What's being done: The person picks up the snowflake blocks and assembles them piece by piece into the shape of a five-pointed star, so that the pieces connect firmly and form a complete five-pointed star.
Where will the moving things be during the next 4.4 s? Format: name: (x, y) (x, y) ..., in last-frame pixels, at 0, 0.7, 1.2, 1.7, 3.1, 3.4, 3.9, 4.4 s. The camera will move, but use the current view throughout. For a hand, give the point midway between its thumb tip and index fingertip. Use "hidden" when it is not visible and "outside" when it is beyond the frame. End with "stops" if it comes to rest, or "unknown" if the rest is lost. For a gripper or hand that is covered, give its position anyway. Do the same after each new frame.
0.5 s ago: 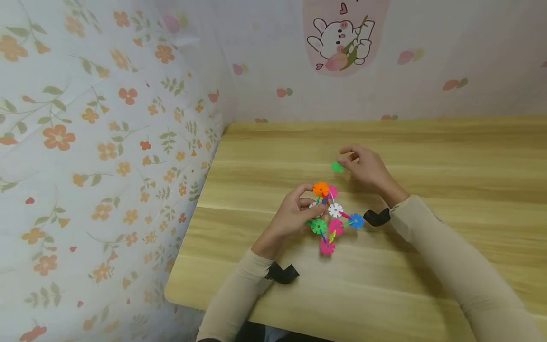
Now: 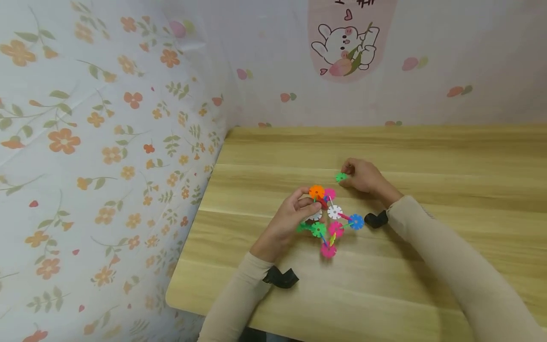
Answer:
multicolored snowflake block assembly: (328, 219) (324, 216) (331, 216) (331, 211) (341, 219) stops
light green snowflake block: (341, 177) (337, 203) (339, 201) (339, 199) (335, 209) stops
left hand: (323, 201) (317, 196) (320, 197) (332, 196) (333, 209) (334, 208) stops
right hand: (346, 177) (344, 200) (347, 201) (346, 202) (357, 203) (358, 205) stops

